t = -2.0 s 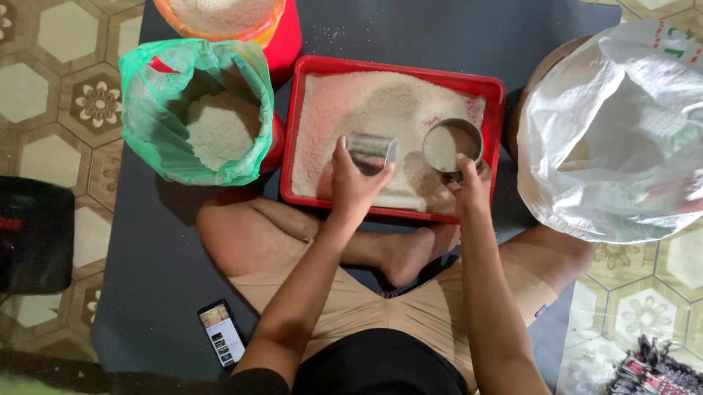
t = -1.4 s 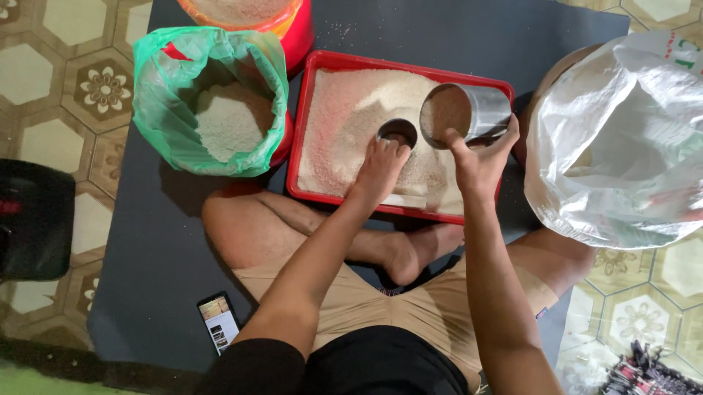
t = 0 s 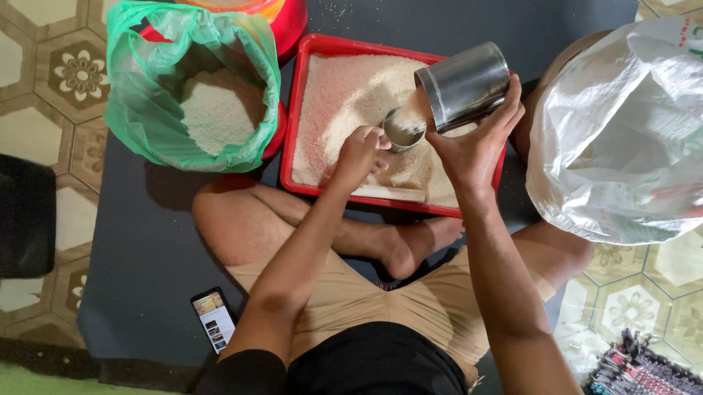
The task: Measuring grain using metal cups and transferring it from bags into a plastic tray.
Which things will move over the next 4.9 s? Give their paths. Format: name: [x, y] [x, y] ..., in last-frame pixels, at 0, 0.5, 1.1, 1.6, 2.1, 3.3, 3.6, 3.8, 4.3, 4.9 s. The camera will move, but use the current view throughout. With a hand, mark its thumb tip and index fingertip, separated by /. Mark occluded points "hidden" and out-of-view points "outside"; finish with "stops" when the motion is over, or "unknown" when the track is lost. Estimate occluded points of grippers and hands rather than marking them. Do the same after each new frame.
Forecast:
large steel cup: [464, 87] [460, 82] [466, 89] [457, 158] [461, 149] [473, 166] [469, 164] stops
white leveling tube: [389, 193] [389, 193] [393, 190] [372, 149] [369, 146] [409, 114] [426, 125] [429, 138] [420, 119] [432, 132]
left hand: [376, 136]/[381, 131] [364, 151]/[364, 129] [382, 196]/[383, 184] [358, 157]/[356, 141] [355, 156]/[353, 138] [385, 136]/[379, 115] [390, 137]/[387, 116] [385, 145]/[389, 126] [376, 128]/[378, 107] [384, 131]/[395, 114]
right hand: [434, 121]/[513, 78] [428, 117]/[513, 74] [438, 129]/[516, 84] [426, 181]/[488, 154] [439, 162]/[502, 153] [446, 176]/[507, 178] [442, 174]/[503, 173] stops

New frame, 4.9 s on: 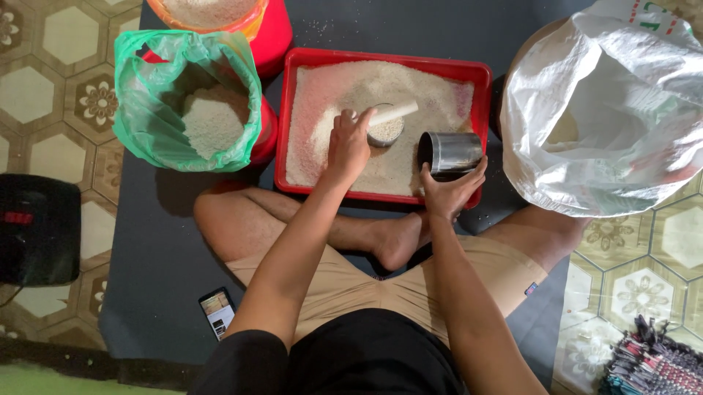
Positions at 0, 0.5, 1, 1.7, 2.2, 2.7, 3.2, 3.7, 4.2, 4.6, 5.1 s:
small steel measuring cup: [383, 127] [383, 127] [382, 125] [342, 106] [205, 90] [189, 96] [175, 92] [189, 97] [218, 98] [328, 147] [343, 151]
large steel cup: [450, 154] [451, 153] [450, 152] [451, 152] [449, 151] [447, 151] [448, 151] [449, 151] [449, 148] [452, 145] [458, 94]
white leveling tube: [389, 114] [388, 164] [370, 177] stops
left hand: [365, 127]/[374, 111] [364, 173]/[374, 159] [391, 148]/[360, 114] [363, 115]/[314, 82] [190, 85]/[156, 69] [153, 77]/[163, 79] [125, 74]/[145, 80] [155, 72]/[145, 82] [200, 76]/[166, 74] [327, 138]/[298, 131] [361, 170]/[322, 131]
right hand: [428, 168]/[483, 154] [428, 168]/[485, 156] [426, 166]/[484, 154] [429, 166]/[485, 154] [427, 164]/[483, 153] [424, 165]/[482, 153] [425, 165]/[482, 153] [426, 166]/[484, 153] [426, 164]/[483, 151] [426, 157]/[485, 146] [432, 114]/[494, 81]

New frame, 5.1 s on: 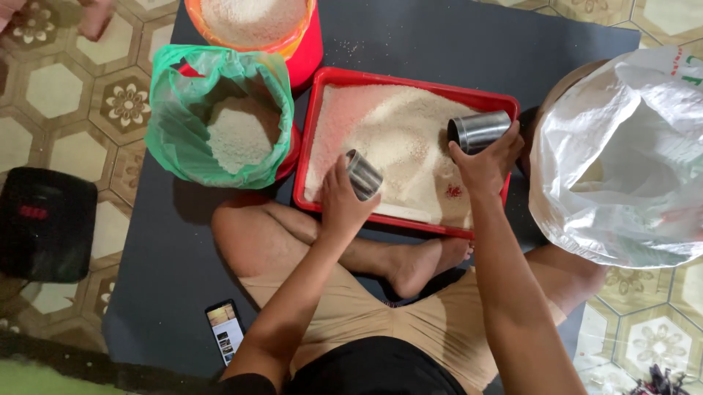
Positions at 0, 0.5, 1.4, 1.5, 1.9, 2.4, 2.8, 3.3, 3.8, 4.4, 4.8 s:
small steel measuring cup: [361, 176] [385, 170] [367, 180] [375, 180] [403, 165] [417, 163] [419, 162] [420, 166] stops
large steel cup: [479, 131] [434, 141] [464, 171] [452, 173] [464, 171] [484, 153] [475, 142] [475, 144] [477, 140] stops
white leveling tube: [400, 212] [400, 212] [400, 212] [400, 212] [400, 212] [400, 212] [400, 212] [400, 212] [400, 212] [400, 212] [384, 193]
left hand: [378, 196]/[344, 156] [401, 189]/[362, 153] [378, 202]/[347, 170] [385, 202]/[357, 169] [419, 193]/[385, 159] [411, 190]/[424, 178] [418, 187]/[430, 175] [416, 186]/[426, 181] [418, 192]/[422, 182] [408, 233]/[408, 212] [379, 197]/[383, 184]
right hand: [451, 147]/[515, 122] [419, 166]/[466, 127] [438, 190]/[497, 165] [426, 193]/[483, 168] [446, 183]/[485, 177] [472, 164]/[524, 161] [453, 169]/[517, 137] [453, 173]/[517, 133] [452, 171]/[520, 129] [452, 167]/[525, 125] [452, 167]/[525, 123]

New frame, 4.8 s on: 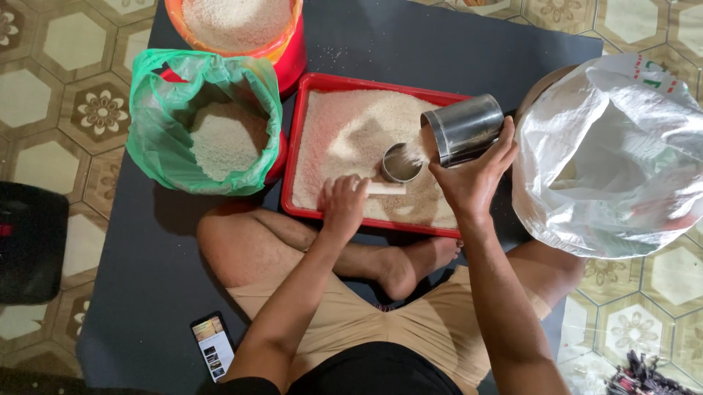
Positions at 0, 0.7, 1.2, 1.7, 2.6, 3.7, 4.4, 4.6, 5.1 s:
large steel cup: [462, 129] [456, 126] [447, 127] [476, 149] [465, 160] [466, 157] [456, 183] stops
white leveling tube: [377, 188] [375, 189] [372, 191] [368, 189] [369, 190] [352, 177] [415, 164] [427, 168] [442, 181]
left hand: [365, 192]/[368, 179] [357, 188]/[362, 173] [358, 190]/[363, 174] [359, 188]/[363, 173] [358, 187]/[361, 172] [358, 182]/[359, 168] [386, 170]/[374, 151] [391, 169]/[383, 151] [394, 181]/[396, 164]
right hand: [437, 160]/[507, 116] [434, 161]/[502, 110] [431, 161]/[490, 114] [453, 173]/[516, 139] [441, 177]/[509, 158] [440, 176]/[503, 153] [434, 196]/[488, 182] stops

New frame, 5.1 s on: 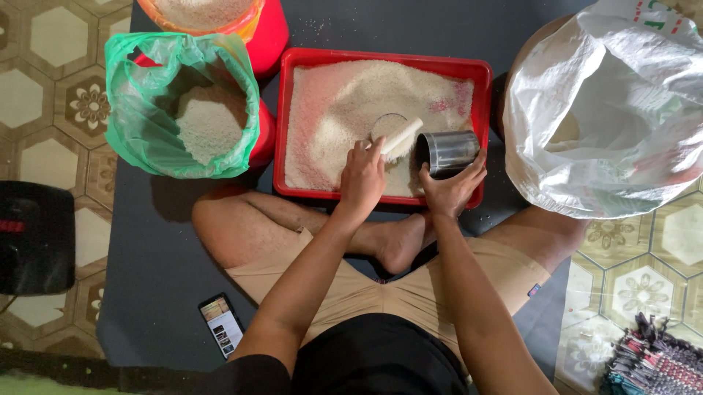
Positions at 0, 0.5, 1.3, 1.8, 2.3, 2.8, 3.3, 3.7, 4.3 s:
small steel measuring cup: [391, 136] [391, 136] [391, 136] [391, 136] [391, 136] [388, 130] [274, 88] [209, 101] [191, 94]
white leveling tube: [398, 137] [386, 120] [384, 183] [389, 186] [388, 179] stops
left hand: [382, 156]/[383, 138] [366, 138]/[369, 119] [364, 192]/[373, 177] [371, 189]/[380, 180] [393, 169]/[370, 131] [409, 138]/[376, 104] [289, 84]/[222, 58] [194, 75]/[155, 73] [153, 71]/[167, 77]

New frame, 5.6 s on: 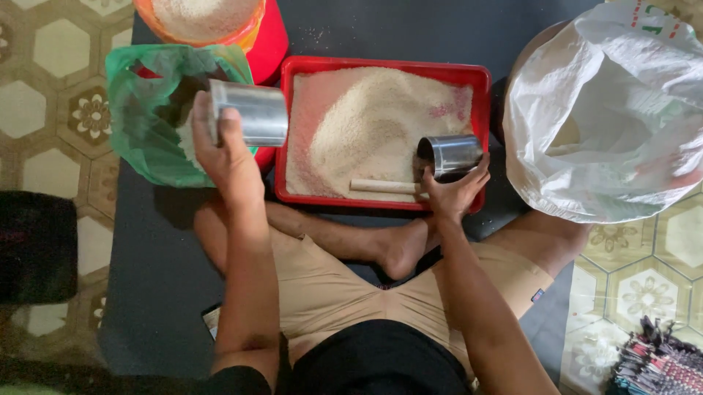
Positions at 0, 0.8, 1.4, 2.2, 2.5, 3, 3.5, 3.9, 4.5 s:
small steel measuring cup: [248, 114] [348, 151] [372, 128] [360, 151] [372, 134] [392, 128] [393, 131] [393, 131] [403, 131]
large steel cup: [450, 156] [451, 76] [428, 106] [410, 142] [431, 136] [458, 109] [445, 100] [434, 101] [441, 93]
left hand: [233, 103]/[202, 90] [356, 154]/[321, 137] [384, 127]/[348, 126] [381, 167]/[337, 137] [396, 164]/[353, 126] [386, 150]/[397, 139] [360, 109]/[343, 82] [370, 122]/[364, 105] [414, 148]/[395, 108]
right hand: [427, 170]/[483, 151] [432, 102]/[477, 59] [418, 113]/[447, 98] [390, 165]/[437, 129] [439, 136]/[448, 141] [450, 117]/[501, 109] [417, 118]/[487, 88] [419, 128]/[470, 83] [422, 124]/[480, 73]

